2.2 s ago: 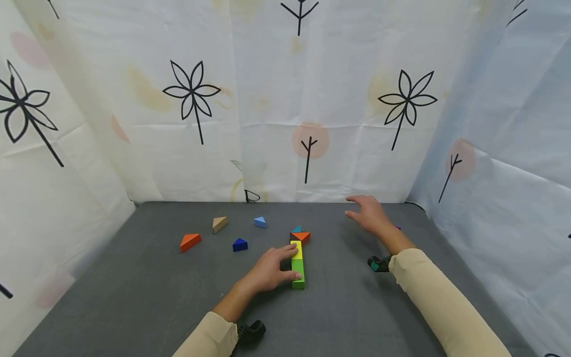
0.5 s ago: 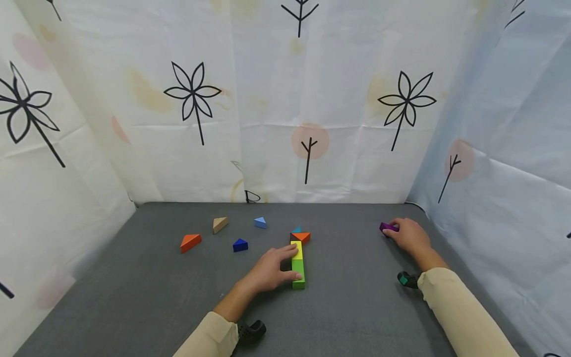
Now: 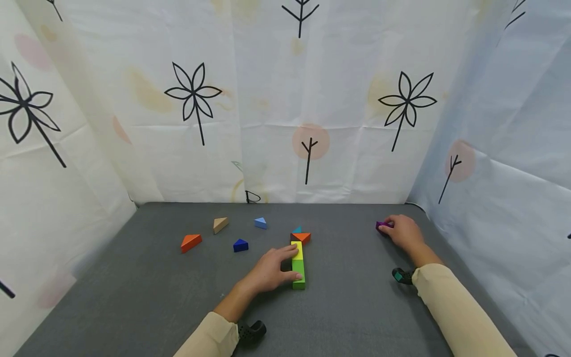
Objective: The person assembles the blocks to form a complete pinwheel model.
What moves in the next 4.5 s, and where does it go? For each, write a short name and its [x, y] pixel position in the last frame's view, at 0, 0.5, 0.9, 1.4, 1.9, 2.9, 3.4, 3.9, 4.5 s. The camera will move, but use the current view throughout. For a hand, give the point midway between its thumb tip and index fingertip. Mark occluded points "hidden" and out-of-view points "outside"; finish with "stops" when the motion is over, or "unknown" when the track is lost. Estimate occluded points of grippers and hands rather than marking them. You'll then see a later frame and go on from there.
purple triangular block: [384, 225] [368, 218] [354, 215] [334, 213] [319, 214] [304, 220] [304, 221] [298, 222] [295, 223]
right hand: [382, 227] [367, 221] [352, 217] [333, 215] [318, 214] [302, 219] [307, 217] [300, 219] [298, 221]

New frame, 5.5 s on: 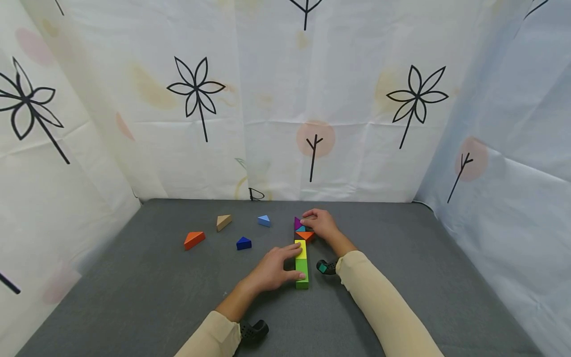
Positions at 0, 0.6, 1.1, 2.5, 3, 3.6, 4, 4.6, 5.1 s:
light blue triangular block: [264, 220] [264, 220] [264, 220] [264, 220] [264, 220] [266, 221] [276, 220] [288, 227] [290, 227]
left hand: [303, 263] [303, 264] [304, 264] [274, 224] [266, 220] [265, 221] [274, 220] [286, 228] [287, 227]
right hand: [300, 220] [303, 218] [311, 223] [299, 264] stops

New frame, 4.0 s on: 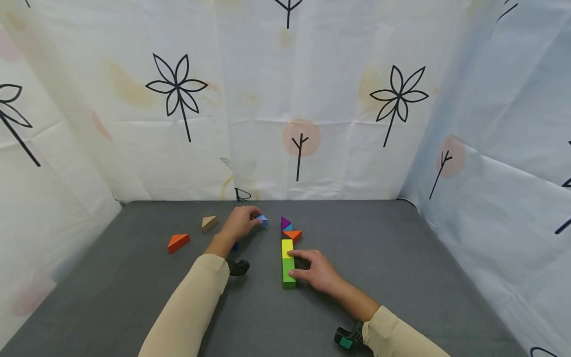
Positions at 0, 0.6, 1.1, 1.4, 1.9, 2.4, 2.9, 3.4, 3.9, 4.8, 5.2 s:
light blue triangular block: [262, 220] [275, 227] stops
dark blue triangular block: [236, 246] [236, 246] [236, 246] [236, 246] [236, 246] [236, 246] [236, 246] [230, 245] [233, 243] [261, 231] [268, 233]
left hand: [261, 220] [272, 228] [274, 227] [275, 227] [275, 226] [264, 220] [243, 227] [231, 244] [231, 242] [260, 231] [268, 233]

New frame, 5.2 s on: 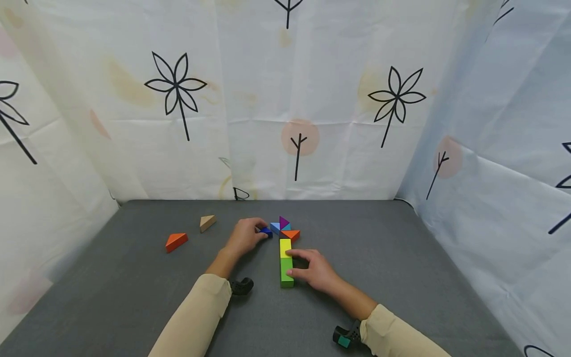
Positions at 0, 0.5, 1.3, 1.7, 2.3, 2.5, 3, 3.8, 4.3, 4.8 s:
left hand: [266, 232] [270, 232] [269, 234] [271, 236] [271, 236] [272, 235] [269, 232] [226, 213] [207, 218] [203, 219]

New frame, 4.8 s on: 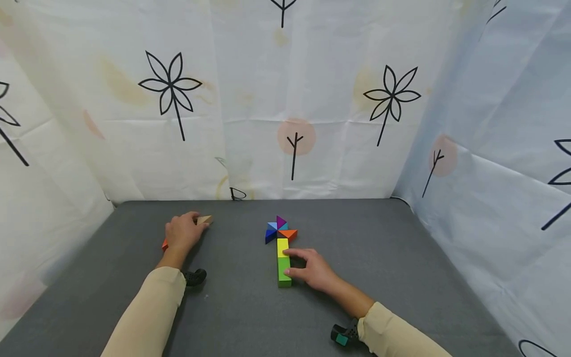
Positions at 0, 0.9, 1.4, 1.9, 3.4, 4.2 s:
natural wood triangular block: [203, 220] [221, 210] [241, 213] [257, 223] [266, 228] [266, 228]
left hand: [199, 220] [219, 209] [240, 213] [257, 223] [263, 229] [264, 227]

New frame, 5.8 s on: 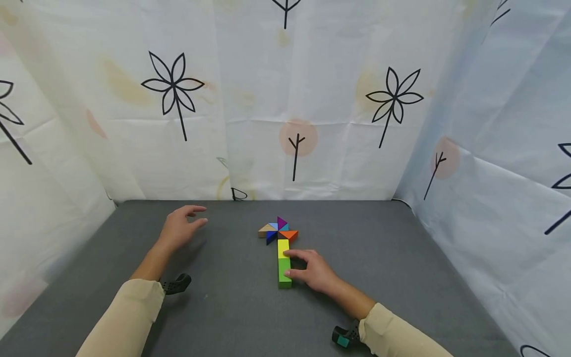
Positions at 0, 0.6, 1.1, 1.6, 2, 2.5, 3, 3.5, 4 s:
orange triangular block: [173, 240] [173, 240] [173, 241] [173, 240] [183, 230] [197, 217] [212, 214] [230, 218] [248, 230]
left hand: [203, 216] [181, 235] [169, 245] [168, 245] [177, 235] [191, 222] [207, 219] [226, 223] [244, 234]

